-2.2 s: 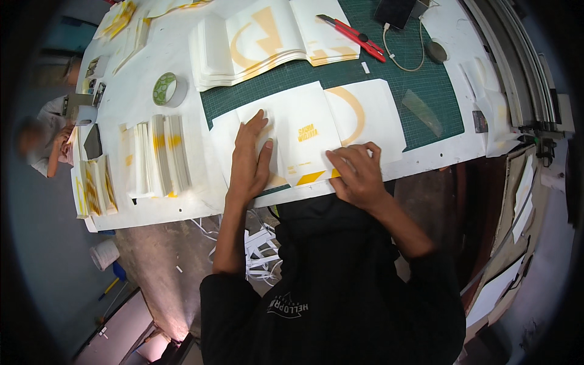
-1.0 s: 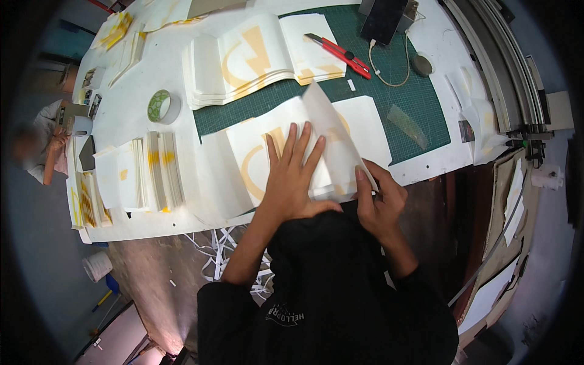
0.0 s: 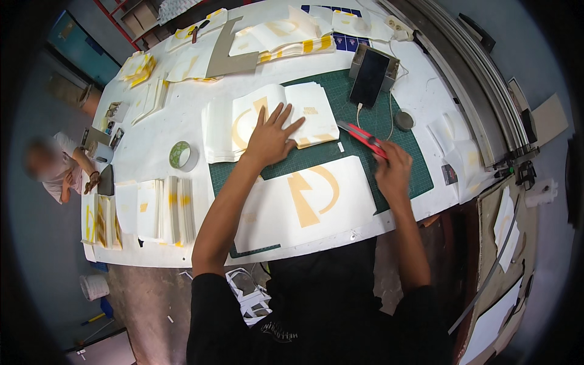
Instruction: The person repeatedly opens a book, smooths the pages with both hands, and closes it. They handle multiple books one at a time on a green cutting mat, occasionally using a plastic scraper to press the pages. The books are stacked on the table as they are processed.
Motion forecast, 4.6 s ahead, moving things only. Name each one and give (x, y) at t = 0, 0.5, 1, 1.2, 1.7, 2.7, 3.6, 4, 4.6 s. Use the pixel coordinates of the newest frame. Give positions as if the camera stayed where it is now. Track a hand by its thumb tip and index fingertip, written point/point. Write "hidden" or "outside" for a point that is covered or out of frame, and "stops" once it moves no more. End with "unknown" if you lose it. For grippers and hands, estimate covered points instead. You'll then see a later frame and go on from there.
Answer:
red utility knife: (365, 139) (404, 150) stops
left hand: (292, 141)/(303, 116) (306, 138)/(294, 109) (297, 191)/(291, 165) (300, 198)/(296, 174) (305, 202)/(298, 180) unknown
right hand: (378, 155)/(380, 143) (407, 166)/(416, 154) (366, 202)/(378, 198) (361, 206)/(374, 199) (349, 173)/(352, 154) (348, 172)/(351, 157) (364, 199)/(371, 196) (328, 231)/(325, 214) (324, 196)/(323, 182)

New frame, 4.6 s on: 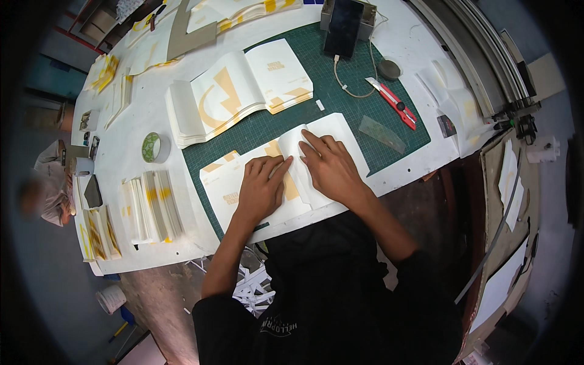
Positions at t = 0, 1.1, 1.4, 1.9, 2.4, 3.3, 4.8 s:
left hand: (279, 182)/(291, 158) (283, 183)/(294, 157) (283, 182)/(295, 157) (288, 178)/(295, 158) (300, 147)/(295, 135) (299, 147)/(296, 139) (315, 167)/(309, 128)
right hand: (307, 162)/(304, 148) (309, 160)/(308, 145) (310, 160)/(308, 145) (309, 160)/(309, 145) (311, 161)/(310, 145) (310, 161)/(309, 144) (327, 202)/(329, 181)

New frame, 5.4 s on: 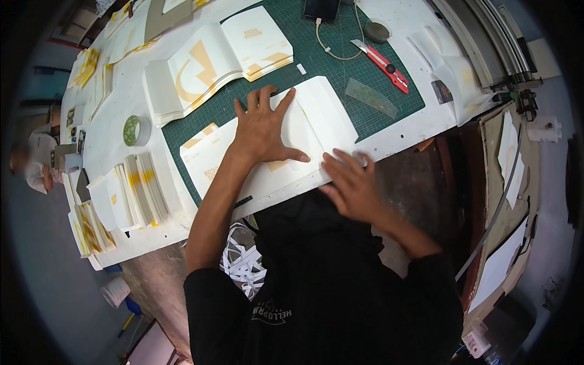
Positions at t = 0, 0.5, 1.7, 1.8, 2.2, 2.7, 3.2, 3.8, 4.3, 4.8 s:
white paper cover with yellow print: (269, 146) (268, 145) (267, 143) (266, 143) (266, 143) (266, 144) (262, 145) (255, 154) (267, 146) (261, 147)
clear plastic scraper: (371, 98) (365, 96) (303, 95) (301, 92) (290, 73) (330, 163) (371, 115) (376, 118) stops
left hand: (302, 162)/(288, 91) (301, 163)/(288, 92) (305, 162)/(280, 95) (306, 164)/(283, 103) (307, 163)/(282, 107) (308, 171)/(273, 104) (272, 134)/(250, 96) (273, 131)/(258, 101) (304, 146)/(308, 115) (291, 135)/(290, 104)
right hand: (329, 180)/(329, 159) (358, 106)/(368, 95) (306, 102)/(303, 87) (303, 97)/(300, 82) (294, 78)/(292, 70) (343, 166)/(337, 164) (340, 142)/(339, 121) (321, 151)/(312, 124) (340, 140)/(355, 111) (303, 173)/(292, 153)

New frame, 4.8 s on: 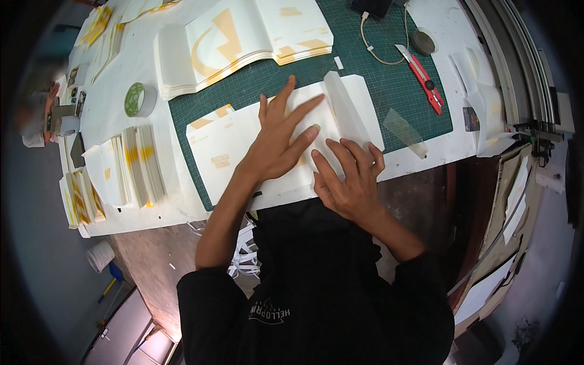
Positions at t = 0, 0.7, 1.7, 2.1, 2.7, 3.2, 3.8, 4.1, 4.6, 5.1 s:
white paper cover with yellow print: (280, 140) (283, 140) (282, 143) (288, 142) (242, 83) (215, 77) (281, 136) (283, 137) (287, 137) (263, 143)
left hand: (316, 132)/(321, 98) (336, 146)/(338, 115) (315, 132)/(298, 82) (306, 112)/(308, 72) (153, 37)/(165, 22) (129, 87)/(150, 69) (205, 189)/(178, 187) (304, 163)/(302, 149) (290, 144)/(280, 126) (270, 142)/(254, 121)
right hand: (320, 175)/(315, 154) (369, 153)/(392, 139) (340, 167)/(347, 146) (363, 155)/(362, 139) (356, 183)/(333, 132) (304, 145)/(307, 138) (366, 148)/(369, 147) (365, 147)/(368, 145) (365, 155)/(373, 152) (306, 186)/(303, 174)

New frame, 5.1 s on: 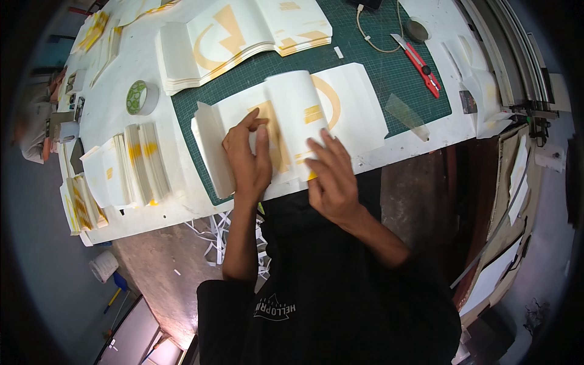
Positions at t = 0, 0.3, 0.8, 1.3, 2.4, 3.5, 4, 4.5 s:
left hand: (276, 131)/(259, 112) (271, 135)/(260, 119) (260, 136)/(261, 131) (259, 137)/(264, 129) (260, 137)/(264, 129) (278, 170)/(268, 133) (277, 171)/(260, 128) (276, 170)/(257, 125)
right hand: (314, 173)/(311, 161) (308, 174)/(307, 159) (314, 154)/(321, 139) (313, 156)/(321, 143) (318, 157)/(322, 143) (324, 154)/(328, 138) (315, 133)/(321, 116) (327, 71)/(339, 64)

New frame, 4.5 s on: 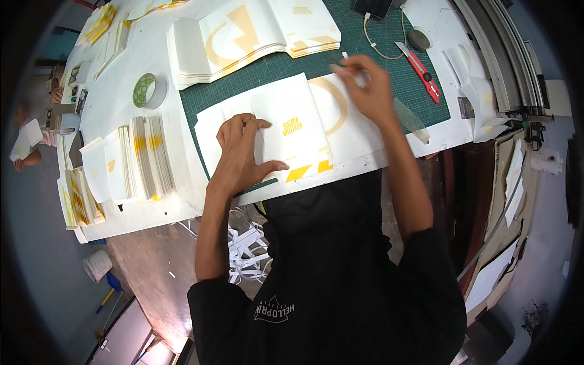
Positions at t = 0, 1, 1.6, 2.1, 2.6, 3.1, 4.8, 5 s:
white paper cover with yellow print: (269, 132) (271, 137) (268, 136) (287, 128) (277, 127) (257, 6) (254, 28) (254, 28)
clear plastic scraper: (412, 120) (306, 66) (399, 136) (415, 124) stops
left hand: (282, 170)/(265, 125) (281, 171)/(265, 125) (280, 169)/(263, 126) (331, 146)/(321, 114) (317, 153)/(275, 119) (188, 83)/(192, 36) unknown
right hand: (334, 75)/(345, 68) (309, 75)/(310, 69) (391, 141)/(394, 137) (367, 147)/(364, 123) (362, 148)/(360, 132) (341, 4)/outside (352, 88)/(355, 73) (352, 89)/(356, 74)

